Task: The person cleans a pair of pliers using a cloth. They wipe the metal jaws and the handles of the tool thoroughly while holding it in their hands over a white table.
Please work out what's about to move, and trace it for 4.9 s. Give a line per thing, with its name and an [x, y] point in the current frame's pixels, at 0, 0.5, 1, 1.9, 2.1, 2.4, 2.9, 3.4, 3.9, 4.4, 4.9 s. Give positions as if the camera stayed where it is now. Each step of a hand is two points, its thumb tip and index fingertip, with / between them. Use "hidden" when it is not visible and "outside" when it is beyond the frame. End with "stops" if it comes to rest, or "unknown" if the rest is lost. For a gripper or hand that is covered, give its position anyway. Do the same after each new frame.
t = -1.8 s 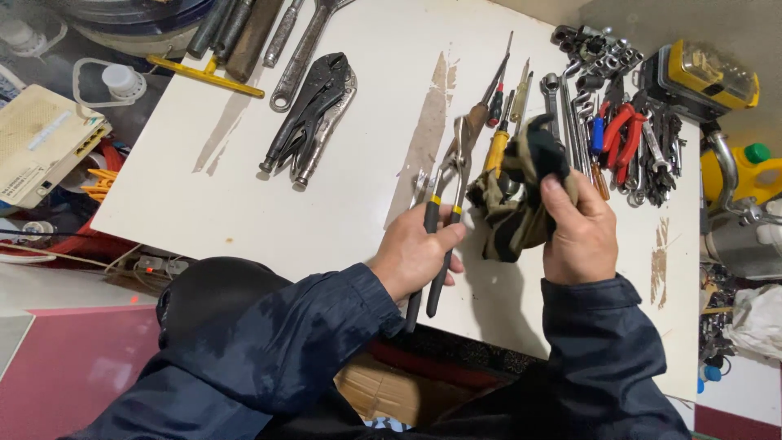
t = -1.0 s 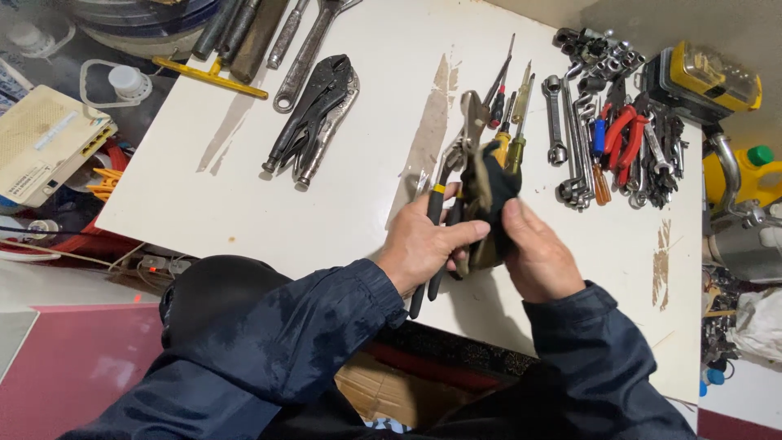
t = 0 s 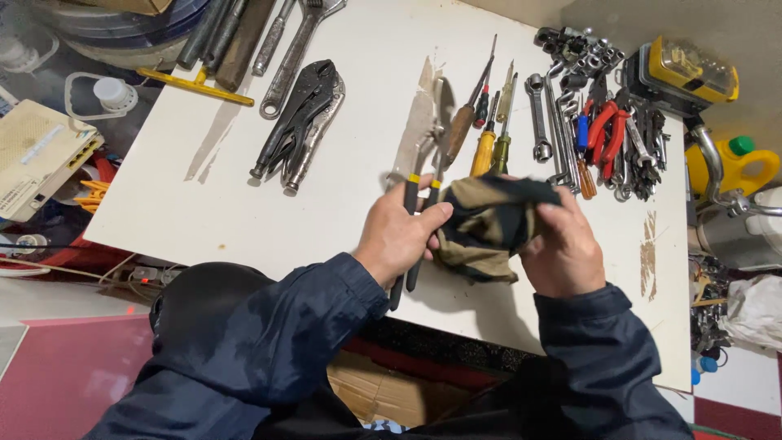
groove-joint pliers with black and yellow handles: [424, 182] [454, 218] [444, 213] [452, 228] [448, 227] [455, 236] [455, 235] [454, 236] [451, 232] [454, 232] [459, 233]
camouflage cloth: [491, 225] [483, 204] [471, 198] [490, 194] [480, 207] [497, 193] [493, 200] [485, 206] [478, 216] [493, 197] [498, 189]
left hand: [450, 204]/[433, 182] [463, 242]/[467, 243] [449, 240]/[455, 240] [461, 255]/[468, 253] [452, 254]/[457, 256] [465, 260]/[466, 265] [465, 263]/[468, 258] [458, 263]/[458, 270] [446, 261]/[455, 264] [466, 255]/[465, 252] [466, 261]/[468, 252]
right hand: [541, 207]/[535, 195] [484, 197]/[494, 184] [467, 202]/[474, 193] [504, 178]/[513, 159] [489, 205]/[491, 187] [509, 181]/[517, 170] [508, 193]/[511, 172] [500, 205]/[502, 185] [483, 222]/[488, 211] [504, 189]/[509, 174] [504, 178]/[506, 165]

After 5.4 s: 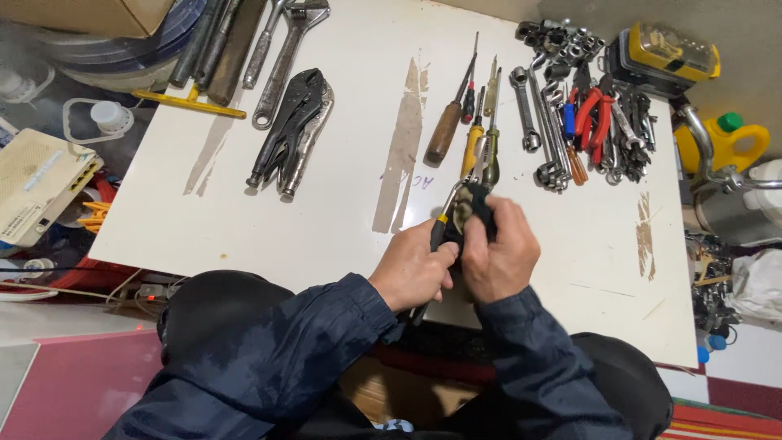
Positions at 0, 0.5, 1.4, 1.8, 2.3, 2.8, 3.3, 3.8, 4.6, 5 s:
groove-joint pliers with black and yellow handles: [446, 222] [443, 216] [451, 224] [453, 220] [453, 222] [451, 220] [461, 226] [464, 230] [459, 226] [450, 221]
camouflage cloth: [472, 211] [468, 205] [471, 208] [489, 211] [496, 211] [495, 212] [506, 206] [509, 204] [497, 227] [486, 222]
left hand: [453, 245]/[459, 249] [456, 239]/[458, 241] [460, 250]/[464, 255] [469, 238]/[474, 244] [469, 231]/[469, 247] [472, 232]/[472, 245] [476, 238]/[475, 252] [475, 244]/[473, 254] [472, 238]/[474, 251] [466, 235]/[467, 247]
right hand: [478, 213]/[478, 200] [471, 200]/[475, 190] [469, 199]/[476, 197] [488, 198]/[496, 196] [498, 192]/[508, 198] [507, 194]/[513, 205] [509, 184]/[517, 196] [509, 160]/[522, 159] [500, 198]/[510, 206] [482, 205]/[494, 216]

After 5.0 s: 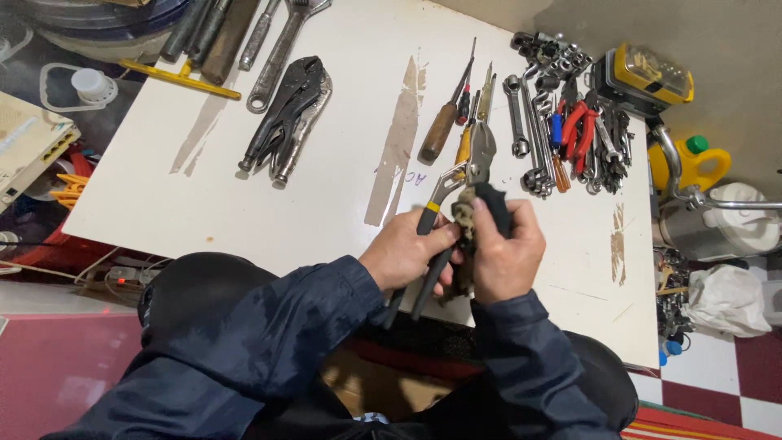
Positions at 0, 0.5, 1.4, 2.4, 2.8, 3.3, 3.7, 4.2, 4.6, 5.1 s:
groove-joint pliers with black and yellow handles: [445, 214] [444, 212] [451, 218] [450, 224] [456, 222] [454, 225] [456, 224] [461, 220] [449, 225] [438, 226]
camouflage cloth: [478, 218] [473, 211] [489, 207] [476, 210] [489, 202] [480, 202] [495, 198] [491, 238] [485, 228] [445, 220]
left hand: [460, 228]/[459, 240] [457, 228]/[456, 235] [463, 234]/[462, 245] [461, 241]/[461, 249] [468, 244]/[468, 247] [469, 245]/[466, 253] [467, 243]/[467, 248] [478, 239]/[472, 254] [451, 271]/[434, 210] [439, 261]/[435, 248]
right hand: [475, 201]/[486, 212] [462, 212]/[473, 204] [485, 193]/[490, 187] [472, 202]/[479, 195] [484, 198]/[493, 192] [474, 196]/[481, 195] [496, 187]/[509, 178] [492, 204]/[491, 208] [471, 211]/[482, 210] [446, 210]/[456, 199]

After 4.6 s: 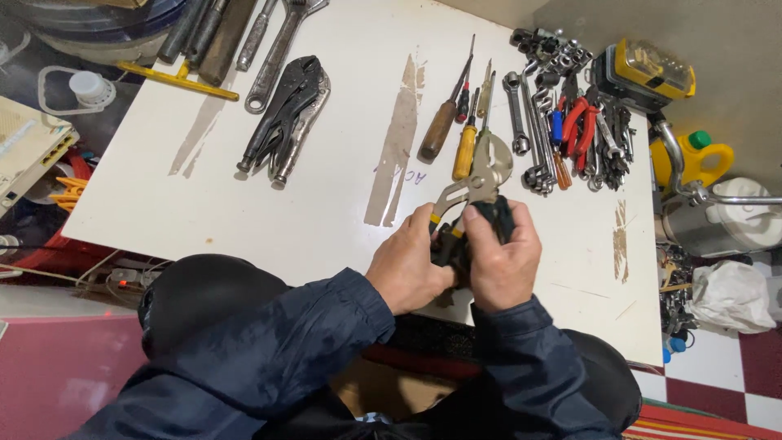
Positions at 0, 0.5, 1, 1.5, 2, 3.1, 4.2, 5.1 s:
groove-joint pliers with black and yellow handles: [447, 225] [437, 225] [439, 230] [443, 229] [432, 225] [430, 218] stops
camouflage cloth: [484, 227] [443, 220] [457, 219] [463, 218] [450, 221] [444, 241] [453, 241] [466, 218]
left hand: [450, 271]/[433, 209] [438, 261]/[434, 247] [440, 252]/[426, 248] [438, 255]/[428, 253] [435, 246]/[424, 244] [427, 251]/[415, 222] [421, 239]/[417, 194] [415, 226]/[430, 197]
right hand: [469, 210]/[480, 210] [444, 210]/[454, 198] [458, 202]/[463, 195] [466, 198]/[473, 195] [451, 206]/[456, 202] [446, 219]/[449, 212] [460, 218]/[466, 210] [465, 193]/[472, 187]

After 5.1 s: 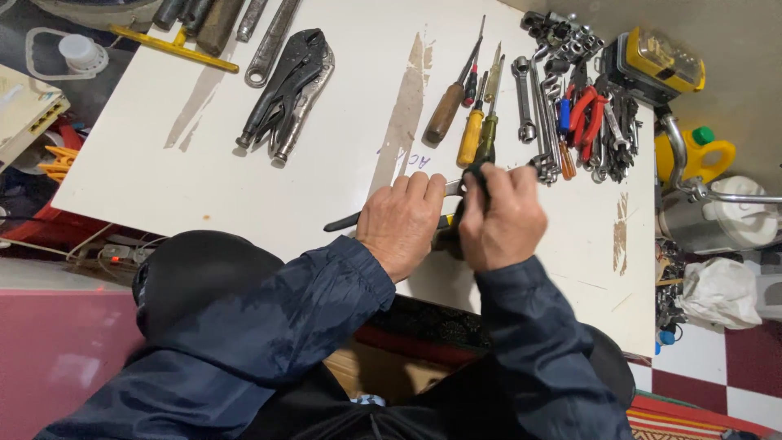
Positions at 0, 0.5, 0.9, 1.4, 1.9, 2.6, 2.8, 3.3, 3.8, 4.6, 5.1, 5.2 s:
groove-joint pliers with black and yellow handles: [437, 204] [436, 203] [437, 199] [444, 206] [446, 209] [439, 210] [443, 209] [445, 211] [446, 212] [444, 210] [445, 222] [445, 220]
camouflage cloth: [469, 204] [455, 202] [458, 210] [502, 214] [499, 214] [461, 229] [473, 229] [496, 224] [496, 225] [518, 226] [495, 235] [505, 234]
left hand: [417, 211]/[433, 181] [415, 211]/[433, 189] [417, 216]/[435, 186] [413, 219]/[433, 188] [420, 204]/[438, 186] [416, 202]/[432, 187] [418, 200]/[434, 185] [426, 197]/[441, 189] [432, 196]/[444, 189] [420, 197]/[439, 187] [428, 207]/[444, 198] [429, 206]/[444, 197]
right hand: [470, 178]/[477, 172] [457, 186]/[459, 177] [466, 192]/[465, 182] [516, 186]/[526, 175] [509, 184]/[522, 175] [463, 221]/[467, 214] [485, 208]/[491, 199] [509, 194]/[517, 182] [506, 201]/[513, 192] [553, 185]/[549, 176] [513, 190]/[513, 188] [539, 190]/[539, 183]

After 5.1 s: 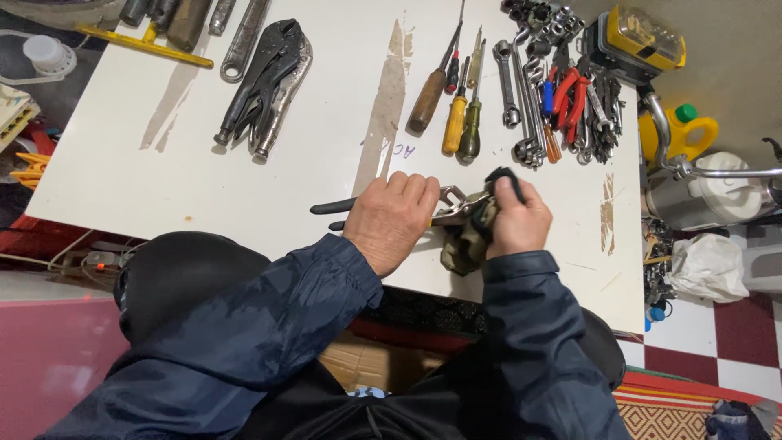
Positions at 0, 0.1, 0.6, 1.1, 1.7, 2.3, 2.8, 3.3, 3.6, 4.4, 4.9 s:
groove-joint pliers with black and yellow handles: [430, 209] [430, 208] [428, 212] [425, 207] [430, 211] [430, 215] [445, 215] [453, 226] [447, 216] [445, 223] [437, 202]
camouflage cloth: [481, 220] [491, 218] [467, 222] [469, 216] [480, 219] [475, 222] [503, 202] [514, 204] [506, 196] [504, 202] [466, 204]
left hand: [413, 195]/[428, 185] [413, 194]/[427, 184] [413, 203]/[428, 189] [412, 196]/[426, 182] [418, 201]/[431, 188] [414, 206]/[434, 189] [442, 239]/[445, 212] [454, 242]/[452, 241] [450, 226]/[446, 227] [446, 233]/[445, 233] [448, 229]/[446, 242]
right hand: [497, 174]/[498, 172] [523, 172]/[522, 166] [472, 193]/[487, 179] [486, 191]/[494, 182] [496, 183]/[503, 180] [496, 189]/[503, 185] [549, 177]/[547, 158] [566, 163]/[538, 158] [535, 163]/[541, 151] [520, 158]/[525, 156] [459, 200]/[478, 183]

